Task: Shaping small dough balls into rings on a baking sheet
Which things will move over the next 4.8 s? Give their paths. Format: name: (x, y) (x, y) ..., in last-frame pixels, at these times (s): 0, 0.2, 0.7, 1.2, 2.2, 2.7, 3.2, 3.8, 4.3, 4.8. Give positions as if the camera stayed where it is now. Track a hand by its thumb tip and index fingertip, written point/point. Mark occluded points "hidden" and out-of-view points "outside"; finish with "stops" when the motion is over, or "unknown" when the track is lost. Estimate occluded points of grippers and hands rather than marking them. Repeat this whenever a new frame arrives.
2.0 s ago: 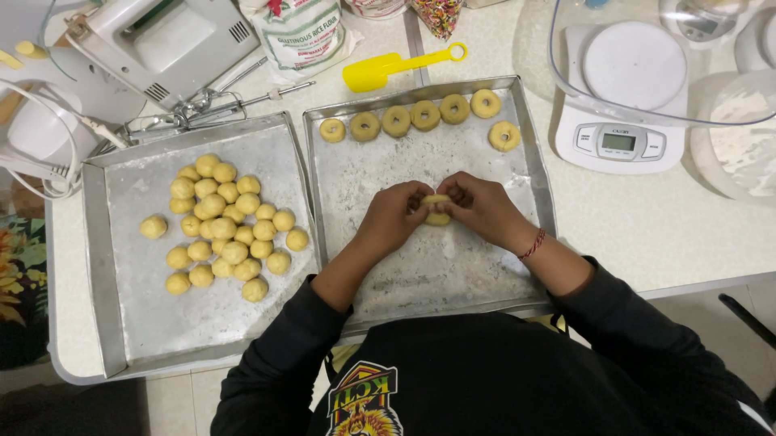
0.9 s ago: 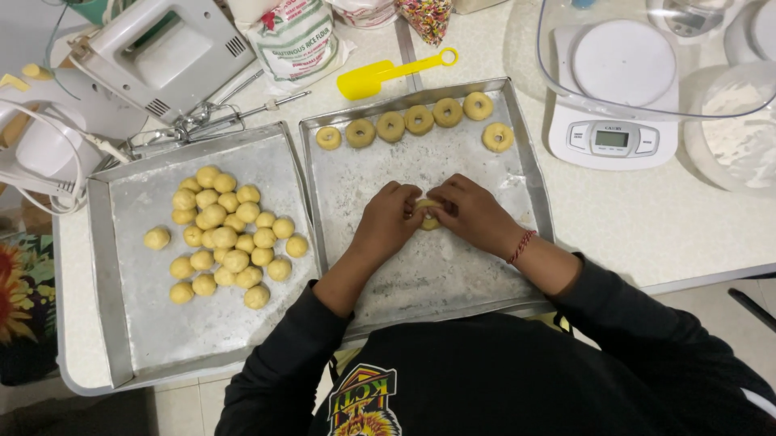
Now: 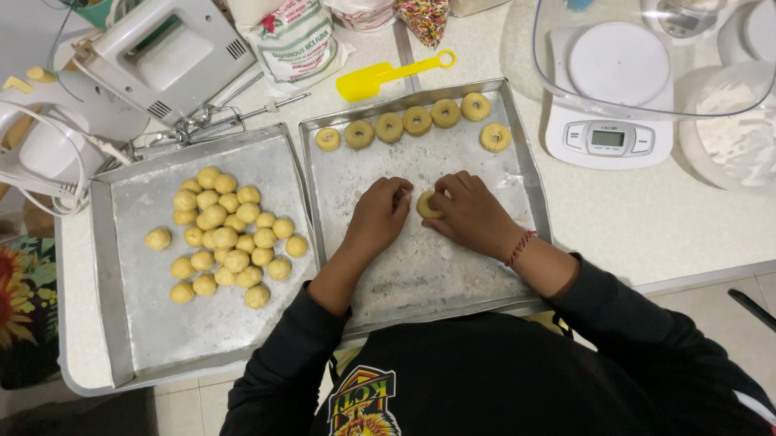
yellow dough ring: (430, 205) (431, 199) (433, 201) (431, 209) (436, 180) (451, 148) stops
yellow dough piece: (247, 212) (247, 212) (247, 212) (247, 212) (247, 212) (247, 212) (246, 212) (244, 213) (408, 205) (408, 210)
left hand: (407, 197)/(409, 188) (408, 199)/(410, 189) (429, 203)/(433, 186) (431, 210)/(427, 199) (411, 200)/(412, 183) (415, 221)/(411, 196) (249, 211)/(236, 196) (256, 216)/(229, 194) (413, 217)/(411, 190) (403, 221)/(402, 198)
right hand: (427, 221)/(436, 205) (431, 216)/(438, 202) (437, 194)/(440, 201) (428, 211)/(434, 207) (447, 205)/(442, 185) (458, 165)/(457, 149) (424, 218)/(421, 186) (414, 211)/(413, 182) (427, 188)/(424, 179) (418, 219)/(407, 207)

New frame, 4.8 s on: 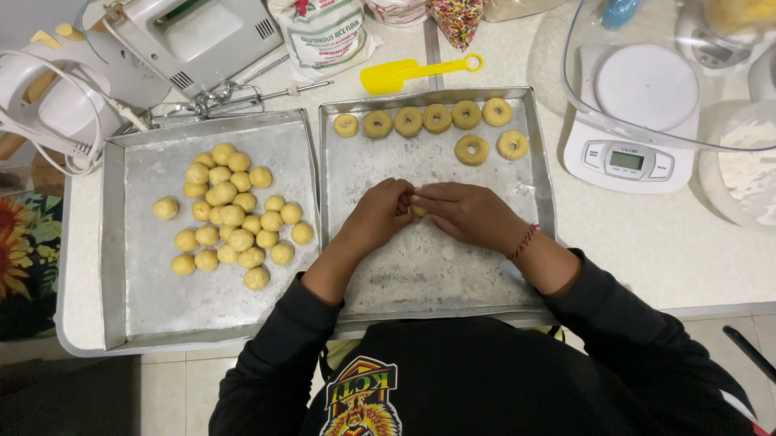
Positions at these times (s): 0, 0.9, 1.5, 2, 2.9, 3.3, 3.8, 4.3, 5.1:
left hand: (412, 218)/(413, 195) (408, 223)/(407, 192) (410, 226)/(409, 192) (408, 227)/(408, 193) (411, 231)/(408, 190) (409, 232)/(408, 191) (416, 222)/(417, 195) (414, 208)/(399, 192) (384, 172)/(386, 185)
right hand: (428, 218)/(418, 204) (425, 228)/(407, 192) (416, 258)/(402, 205) (416, 258)/(400, 208) (414, 258)/(403, 199) (415, 256)/(402, 200) (433, 212)/(429, 196) (439, 176)/(438, 161) (409, 242)/(401, 185)

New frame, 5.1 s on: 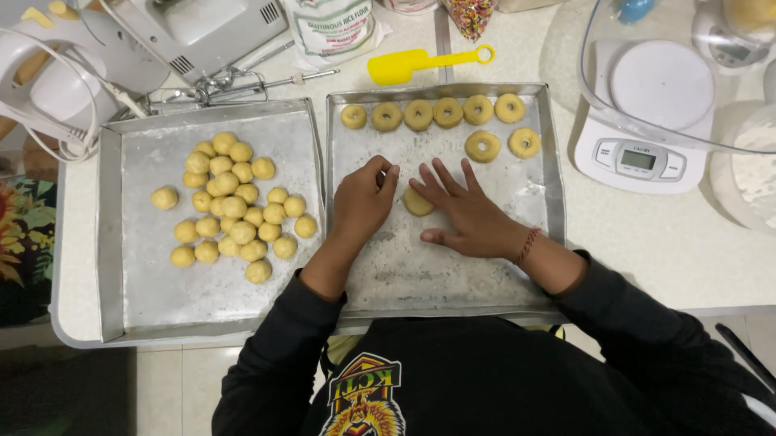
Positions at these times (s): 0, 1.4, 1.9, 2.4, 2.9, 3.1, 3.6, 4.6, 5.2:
yellow dough piece: (418, 201) (420, 199) (419, 201) (424, 199) (438, 191) (439, 191) (438, 192) (439, 191) (437, 182)
left hand: (394, 167)/(394, 180) (395, 167)/(395, 180) (403, 180)/(400, 176) (419, 211)/(419, 194) (406, 200)/(423, 183) (406, 203)/(430, 186) (405, 205)/(428, 189) (411, 195)/(425, 177) (438, 199)/(427, 182)
right hand: (417, 239)/(410, 180) (411, 250)/(404, 184) (417, 234)/(409, 181) (428, 210)/(430, 191) (466, 197)/(449, 185) (464, 202)/(445, 190) (464, 203)/(445, 190) (462, 188)/(456, 173) (438, 194)/(447, 163)

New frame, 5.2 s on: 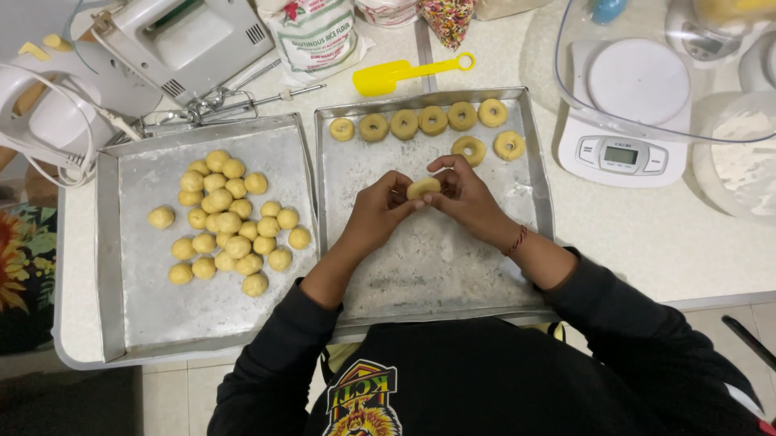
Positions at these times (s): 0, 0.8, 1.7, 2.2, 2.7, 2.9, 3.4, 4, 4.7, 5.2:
left hand: (425, 205)/(414, 190) (425, 208)/(420, 203) (419, 201)/(414, 195) (425, 214)/(418, 206) (390, 189)/(393, 180) (402, 198)/(404, 197) (404, 205)/(409, 189) (406, 206)/(404, 188) (408, 213)/(410, 210) (408, 209)/(413, 195)
right hand: (424, 200)/(433, 169) (424, 213)/(426, 175) (423, 211)/(425, 178) (428, 208)/(425, 179) (424, 204)/(425, 193) (415, 215)/(424, 194) (420, 219)/(424, 206) stops

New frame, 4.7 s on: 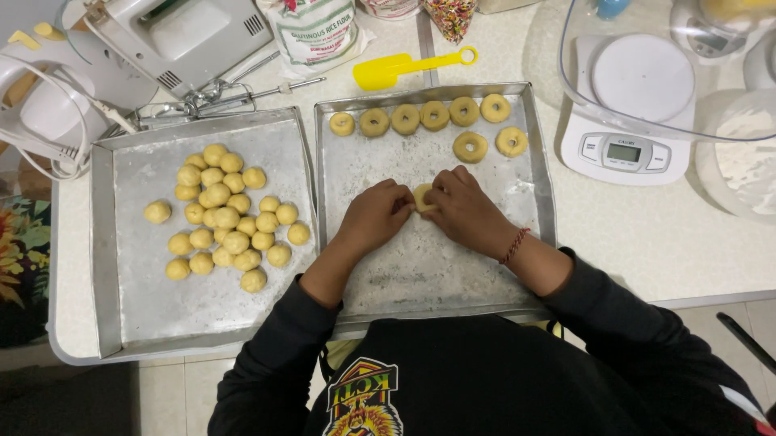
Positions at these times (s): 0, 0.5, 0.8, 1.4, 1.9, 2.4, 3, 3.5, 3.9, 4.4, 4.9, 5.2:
yellow dough piece: (426, 197) (425, 197) (425, 198) (424, 202) (418, 204) (420, 208) (423, 206) (424, 206) (424, 207) (425, 203) (437, 176) (430, 159)
left hand: (409, 208)/(411, 205) (410, 205)/(414, 191) (408, 208)/(412, 194) (403, 206)/(409, 197) (402, 204)/(417, 189) (402, 207)/(408, 203) (401, 200)/(409, 185) (406, 203)/(417, 194) (405, 199)/(415, 189) (393, 194)/(400, 168) (402, 202)/(406, 185) (420, 246)/(413, 234)
right hand: (425, 215)/(431, 204) (422, 215)/(429, 201) (422, 218)/(431, 200) (414, 220)/(429, 203) (417, 224)/(424, 206) (415, 223)/(426, 207) (425, 218)/(431, 183) (425, 222)/(423, 188) (423, 221)/(422, 191) (423, 217)/(418, 187) (436, 198)/(439, 178) (439, 175)/(439, 162)

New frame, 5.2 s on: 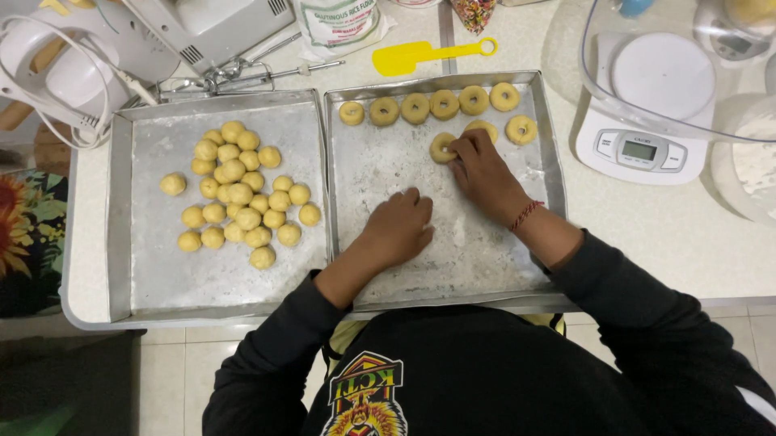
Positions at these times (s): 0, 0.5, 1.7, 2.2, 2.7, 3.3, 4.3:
yellow dough piece: (298, 194) (298, 194) (342, 173) (430, 194) hidden hidden (425, 194)
left hand: (429, 231)/(423, 220) (425, 250)/(416, 246) (347, 184)/(340, 166) (410, 163)/(401, 154) (407, 161)/(404, 159) (409, 160)/(408, 158) (410, 169)/(406, 166)
right hand: (452, 163)/(453, 149) (447, 159)/(447, 139) (438, 197)/(435, 189) (434, 211)/(422, 160) (414, 243)/(409, 184) (414, 246)/(405, 189) (426, 219)/(421, 177)

